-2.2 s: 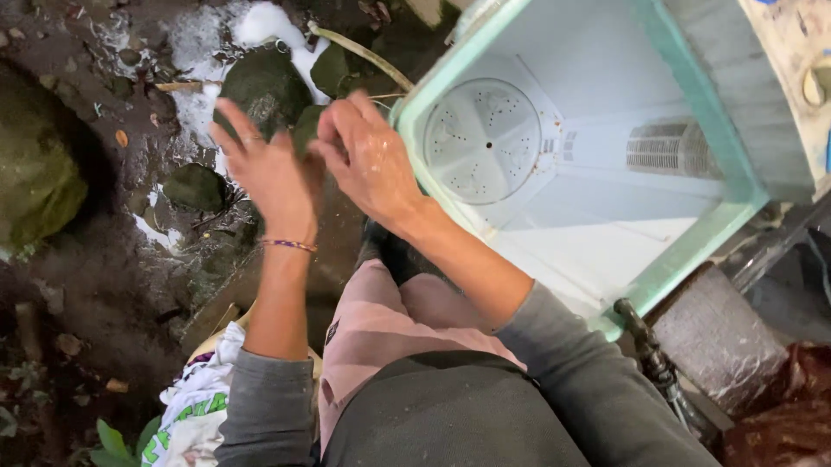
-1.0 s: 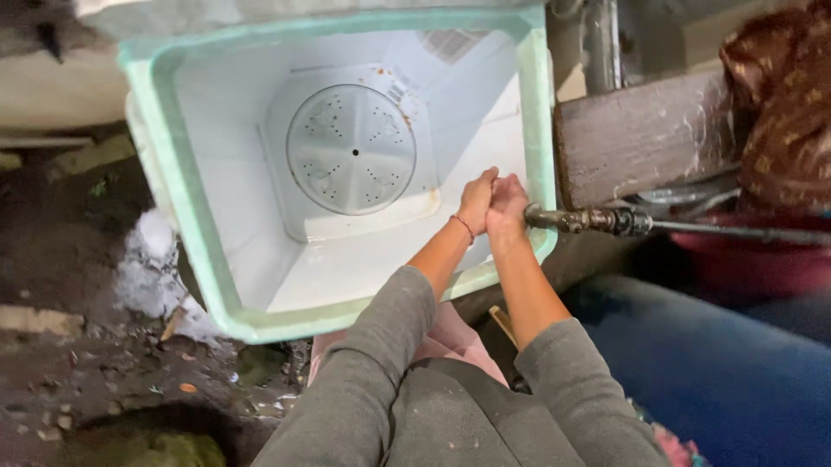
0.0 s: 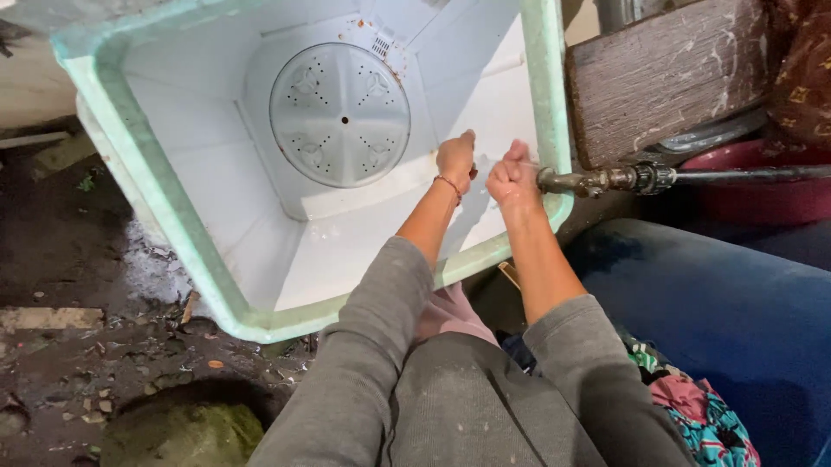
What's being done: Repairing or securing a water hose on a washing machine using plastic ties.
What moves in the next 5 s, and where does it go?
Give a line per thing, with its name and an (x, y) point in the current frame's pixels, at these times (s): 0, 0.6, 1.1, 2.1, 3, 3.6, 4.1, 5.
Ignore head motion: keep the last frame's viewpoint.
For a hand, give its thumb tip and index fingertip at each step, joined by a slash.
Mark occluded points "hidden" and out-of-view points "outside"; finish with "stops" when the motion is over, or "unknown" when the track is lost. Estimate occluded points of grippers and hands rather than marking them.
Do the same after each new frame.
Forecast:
left hand: (476, 131)/(480, 150) (515, 148)/(510, 161) (520, 155)/(522, 147) (439, 223)/(430, 216) (385, 186)/(377, 178) (402, 182)/(396, 179) (428, 191)/(419, 194) (430, 214)/(420, 213)
right hand: (515, 148)/(522, 145) (510, 154)/(509, 157) (511, 137)/(508, 138) (498, 175)/(492, 165) (529, 159)/(525, 147) (474, 114)/(465, 104) (499, 120)/(486, 107) (480, 124)/(470, 115)

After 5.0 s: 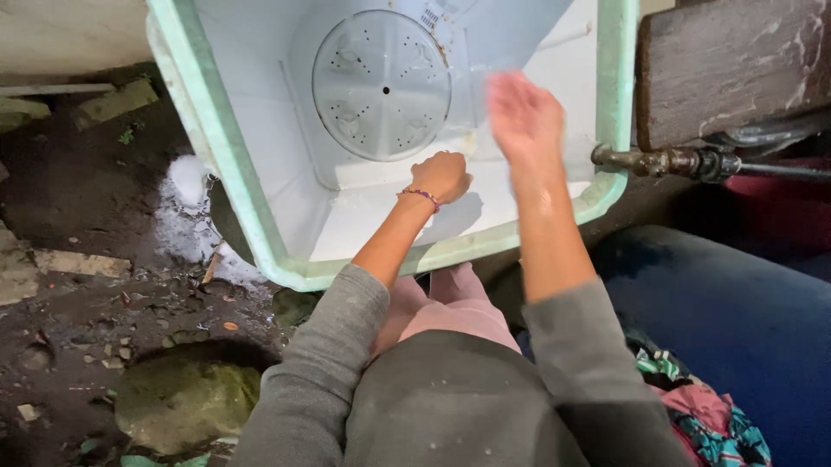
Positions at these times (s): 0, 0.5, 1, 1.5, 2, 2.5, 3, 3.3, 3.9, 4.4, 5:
left hand: (466, 180)/(455, 180) (454, 211)/(456, 209) (455, 215)/(459, 209) (448, 214)/(452, 213) (451, 212)/(456, 207) (437, 215)/(443, 213) (438, 218)/(444, 215) (473, 185)/(471, 183) (433, 45)/(428, 31) (546, 113)/(557, 130) (462, 4)/(476, 6)
right hand: (529, 89)/(520, 79) (580, 135)/(576, 125) (574, 136)/(570, 126) (485, 94)/(469, 90) (578, 130)/(574, 123) (584, 132)/(581, 127) (487, 104)/(472, 100) (592, 141)/(591, 133) (499, 12)/(472, 5) (577, 163)/(573, 148) (528, 37)/(519, 42)

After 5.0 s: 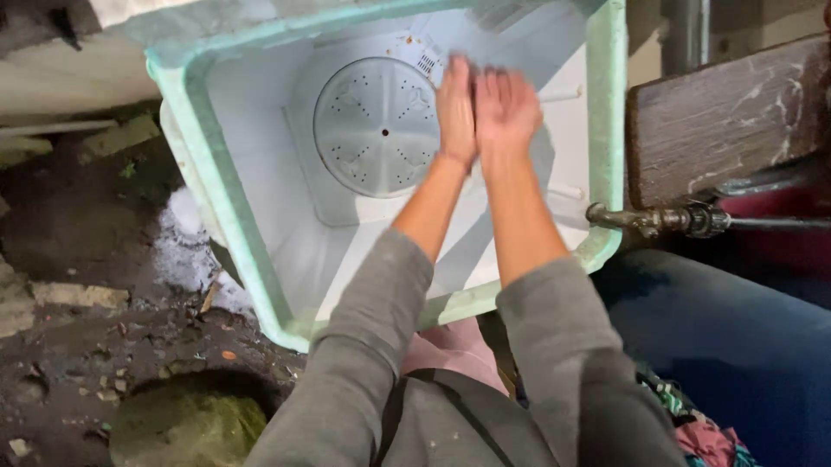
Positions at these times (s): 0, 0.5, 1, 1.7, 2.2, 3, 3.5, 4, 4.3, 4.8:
left hand: (465, 61)/(477, 60) (521, 139)/(542, 151) (512, 149)/(531, 156) (537, 149)/(558, 160) (439, 181)/(444, 179) (548, 156)/(566, 163) (399, 186)/(409, 188) (525, 159)/(543, 165) (541, 155)/(558, 162) (478, 112)/(476, 106)
right hand: (527, 87)/(519, 91) (562, 186)/(558, 181) (550, 177)/(543, 168) (581, 184)/(575, 177) (498, 172)/(486, 167) (578, 184)/(576, 179) (423, 186)/(415, 189) (574, 186)/(569, 179) (583, 183)/(578, 179) (484, 113)/(468, 118)

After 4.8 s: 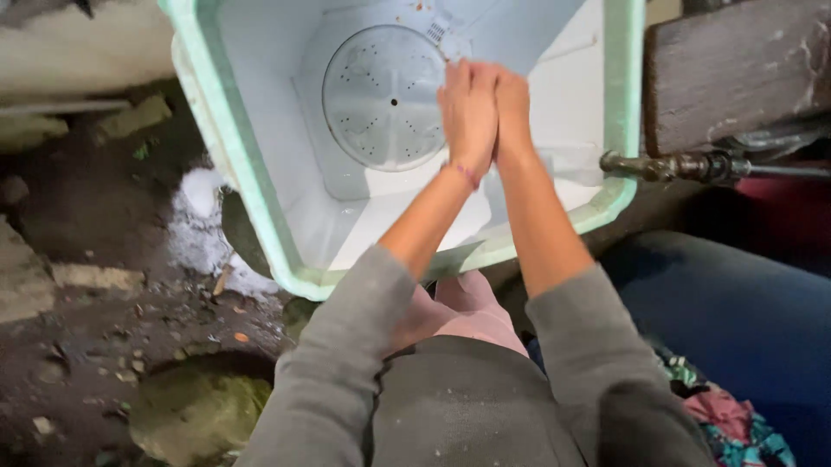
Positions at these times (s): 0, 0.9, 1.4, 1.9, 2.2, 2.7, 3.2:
green plastic bucket with yellow label: hidden hidden hidden outside outside (781, 383) (767, 340)
left hand: (482, 71)/(480, 67) (791, 310)/(805, 289) outside outside outside outside outside
right hand: (488, 72)/(472, 78) (787, 295)/(782, 290) outside outside outside (761, 345)/(758, 345) (736, 350)/(731, 347)

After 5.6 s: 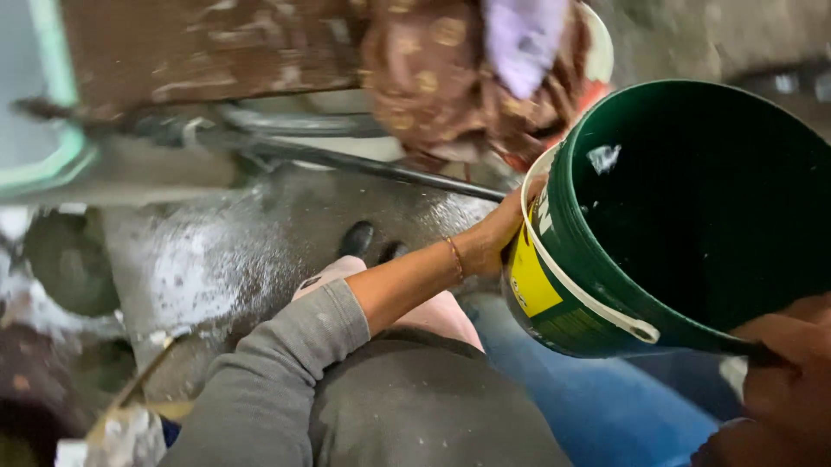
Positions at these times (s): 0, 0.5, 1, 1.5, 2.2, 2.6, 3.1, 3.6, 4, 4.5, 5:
green plastic bucket with yellow label: (662, 227) (497, 82) (260, 1) (157, 2) outside outside outside outside outside outside outside
left hand: (549, 175)/(574, 210) (383, 107)/(441, 126) (177, 61)/(264, 67) (205, 88)/(286, 102) (164, 45)/(244, 58) (127, 4)/(233, 26) (192, 43)/(283, 77) (220, 45)/(276, 77) (210, 37)/(285, 72) (244, 43)/(316, 84) (221, 25)/(277, 53)

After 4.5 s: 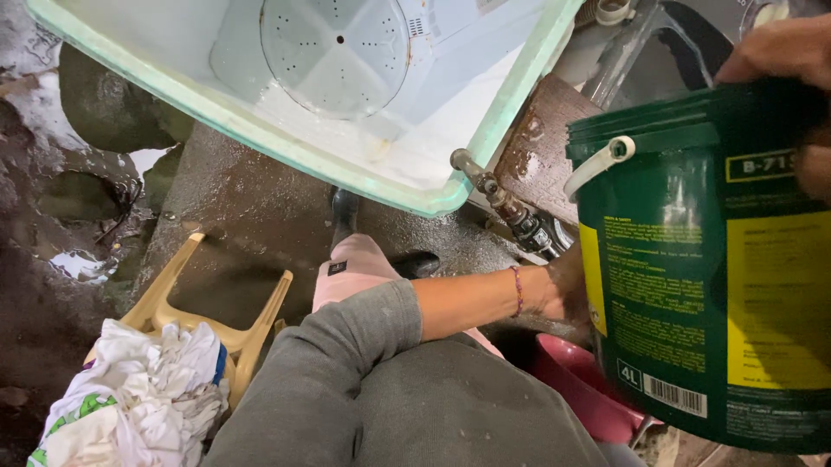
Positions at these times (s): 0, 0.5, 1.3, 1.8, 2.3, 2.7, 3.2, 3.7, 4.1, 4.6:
green plastic bucket with yellow label: (712, 272) (707, 241) (665, 270) (673, 278) (628, 270) (663, 342) (809, 368) (724, 412) outside outside
left hand: (616, 228)/(653, 293) (604, 201)/(631, 246) (573, 206)/(592, 227) (598, 217)/(627, 224) (598, 228)/(623, 236) (579, 239)/(600, 244) (608, 276)/(622, 288) (627, 338)/(621, 353) (639, 457)/(617, 466) outside

